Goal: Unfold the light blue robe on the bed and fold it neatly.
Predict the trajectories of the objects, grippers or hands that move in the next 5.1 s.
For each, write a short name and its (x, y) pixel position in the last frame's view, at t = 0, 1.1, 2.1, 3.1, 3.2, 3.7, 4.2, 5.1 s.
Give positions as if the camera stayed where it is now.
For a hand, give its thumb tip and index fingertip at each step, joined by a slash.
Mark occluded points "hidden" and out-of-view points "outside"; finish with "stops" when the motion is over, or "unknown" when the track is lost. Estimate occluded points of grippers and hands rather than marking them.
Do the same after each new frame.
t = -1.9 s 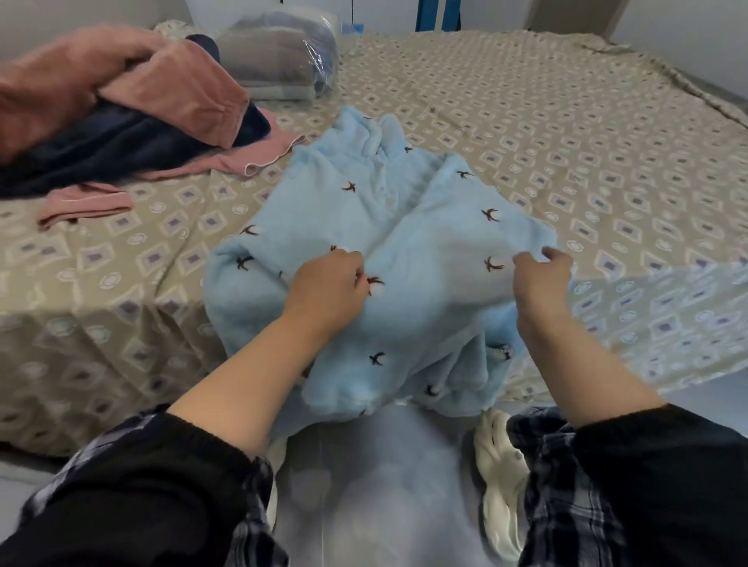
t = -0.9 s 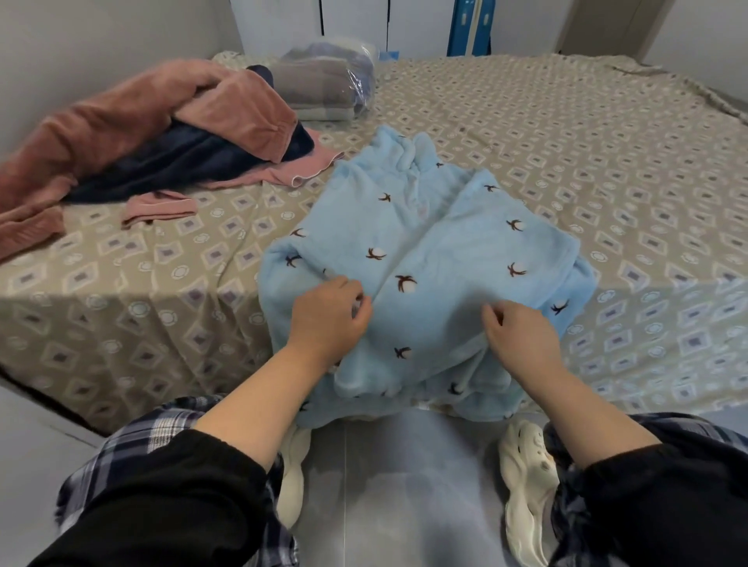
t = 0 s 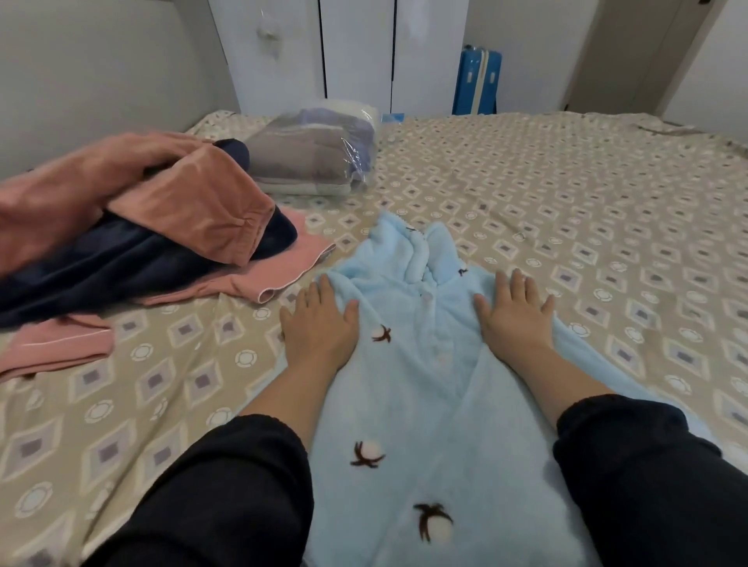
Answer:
light blue fleece robe: (427, 397) (458, 551) (457, 510) (453, 496) (455, 505) (449, 495) outside (521, 356)
left hand: (348, 297)/(318, 274) (310, 490)/(308, 486) (299, 322)/(290, 335) (326, 407)/(311, 364) (324, 397)/(320, 370) (342, 401)/(340, 353) (288, 461)/(290, 426) outside
right hand: (479, 294)/(501, 271) (650, 420)/(635, 415) (609, 321)/(604, 347) (566, 390)/(561, 381) (578, 376)/(580, 404) (514, 389)/(493, 343) (717, 448)/(687, 406) outside

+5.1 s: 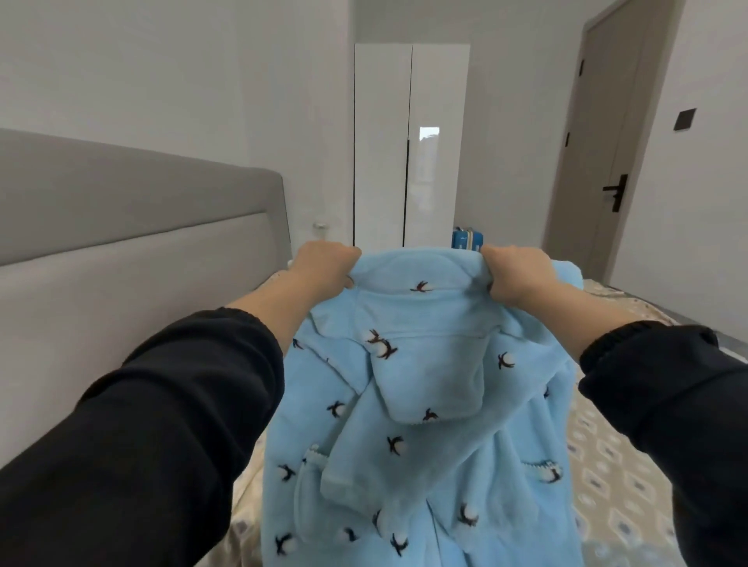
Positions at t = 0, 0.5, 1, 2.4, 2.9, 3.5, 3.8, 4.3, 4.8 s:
light blue fleece robe: (423, 403) (418, 394) (420, 442) (415, 454) stops
left hand: (348, 273)/(340, 264) (346, 303)/(360, 289) (319, 460)/(345, 446) (402, 439)/(398, 409) (402, 441)/(398, 412) (345, 410)/(345, 406) (314, 393)/(308, 390) (365, 391)/(364, 372) (360, 428)/(354, 406)
right hand: (499, 276)/(493, 265) (481, 306)/(469, 297) (483, 458)/(477, 446) (476, 428)/(478, 411) (517, 420)/(522, 422) (426, 410)/(434, 398) (428, 412)/(435, 399) (428, 413)/(435, 399) (477, 429)/(485, 413)

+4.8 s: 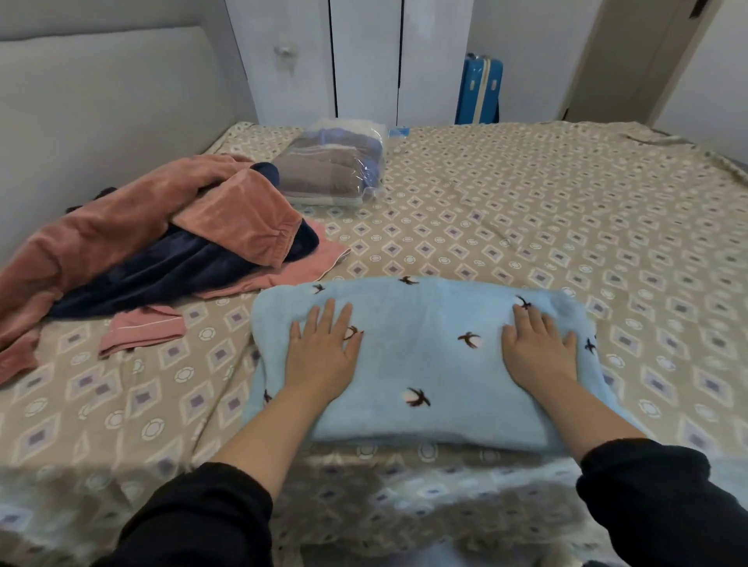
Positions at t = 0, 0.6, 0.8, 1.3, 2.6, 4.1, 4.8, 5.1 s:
light blue fleece robe: (430, 365) (425, 364) (428, 364) (427, 362) (532, 337) (522, 357) stops
left hand: (356, 333)/(346, 303) (310, 336)/(263, 322) (309, 350)/(266, 332) (295, 349)/(292, 366) (554, 339)/(566, 335) (520, 316)/(505, 281) (507, 301)/(499, 277) (518, 318)/(502, 277)
right hand: (512, 326)/(521, 304) (534, 331)/(542, 320) (527, 348)/(534, 326) (485, 340)/(484, 322) (590, 350)/(574, 343) (565, 278)/(563, 292) (566, 381)/(580, 401) (557, 248)/(549, 247)

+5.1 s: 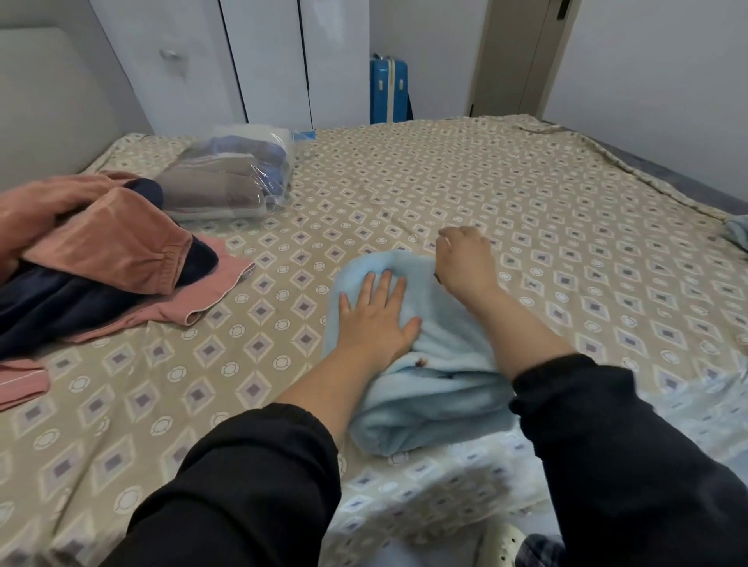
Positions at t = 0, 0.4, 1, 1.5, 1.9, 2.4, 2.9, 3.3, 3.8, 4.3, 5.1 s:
light blue fleece robe: (423, 351) (414, 355) (408, 354) (406, 350) (407, 351) (423, 351) (421, 348) (394, 304) (355, 353) (365, 355) (362, 356)
left hand: (415, 313)/(399, 275) (408, 338)/(401, 295) (370, 351)/(353, 310) (314, 396)/(318, 408) (313, 411)/(333, 416) (413, 367)/(387, 312) (400, 364)/(376, 313) (357, 345)/(327, 297) (234, 353)/(261, 358) (290, 379)/(303, 382) (297, 399)/(297, 385)
right hand: (442, 240)/(439, 240) (445, 263)/(450, 284) (411, 304)/(416, 280) (415, 304)/(428, 285) (415, 307)/(431, 288) (462, 316)/(463, 317) (461, 326)/(487, 335) (425, 266)/(439, 257) (360, 448)/(356, 391) (441, 350)/(451, 361) (427, 360)/(443, 367)

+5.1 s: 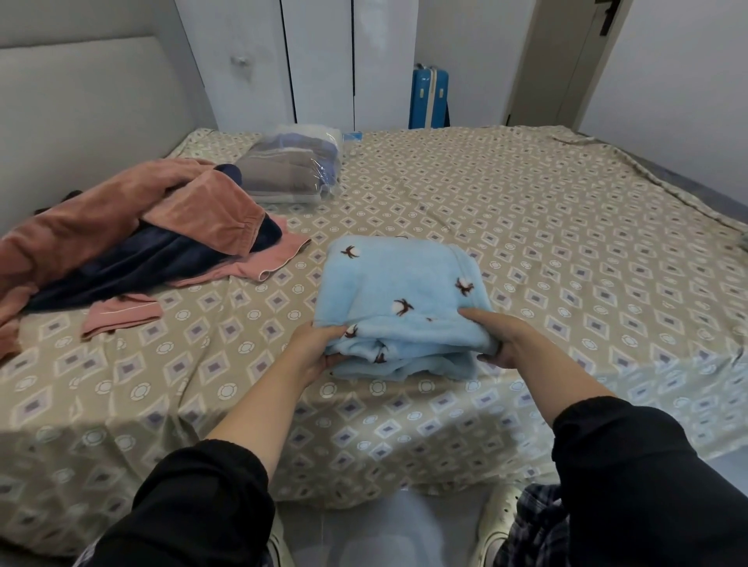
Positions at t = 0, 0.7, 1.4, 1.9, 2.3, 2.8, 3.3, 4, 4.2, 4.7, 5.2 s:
light blue fleece robe: (403, 306) (411, 314) (407, 324) (407, 308) (405, 305) (410, 300) (406, 295) (405, 262) (407, 246) (517, 163) (689, 169)
left hand: (352, 333)/(351, 325) (393, 251)/(386, 216) (383, 309)/(377, 277) (386, 361)/(393, 317) (378, 375)/(387, 321) (367, 324)/(382, 327) (370, 310)/(370, 304) (373, 202)/(379, 193) (364, 171)/(373, 166) (520, 14)/outside outside
right hand: (455, 313)/(467, 323) (460, 331)/(473, 331) (415, 272)/(424, 255) (419, 363)/(418, 314) (411, 378)/(406, 318) (416, 381)/(417, 306) (445, 324)/(450, 322) (432, 219)/(440, 219) (431, 183)/(441, 177) outside outside

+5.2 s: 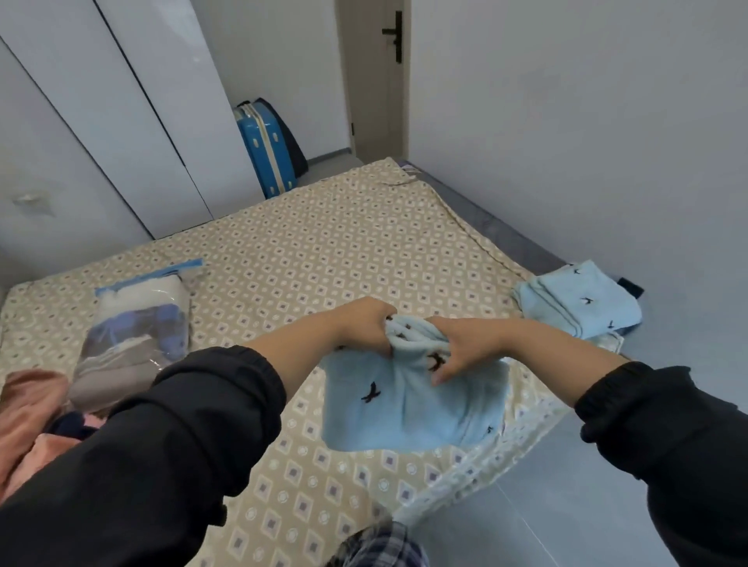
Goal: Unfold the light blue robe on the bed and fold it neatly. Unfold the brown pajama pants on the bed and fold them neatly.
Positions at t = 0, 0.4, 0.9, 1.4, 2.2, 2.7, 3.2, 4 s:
light blue fleece robe: (411, 392) (452, 336) (526, 270) (509, 230) (526, 249) (532, 248) (532, 248) hidden
left hand: (391, 351)/(387, 337) (435, 293)/(430, 280) (498, 226)/(496, 218) (506, 235)/(511, 226) (542, 238)/(529, 227) (533, 244)/(513, 220) (456, 346)/(414, 318) (58, 528)/outside
right hand: (427, 382)/(417, 339) (488, 295)/(488, 286) (563, 221)/(564, 217) (568, 225)/(555, 216) (554, 237)/(547, 229) (547, 231)/(538, 205) (476, 326)/(448, 284) (72, 484)/(57, 440)

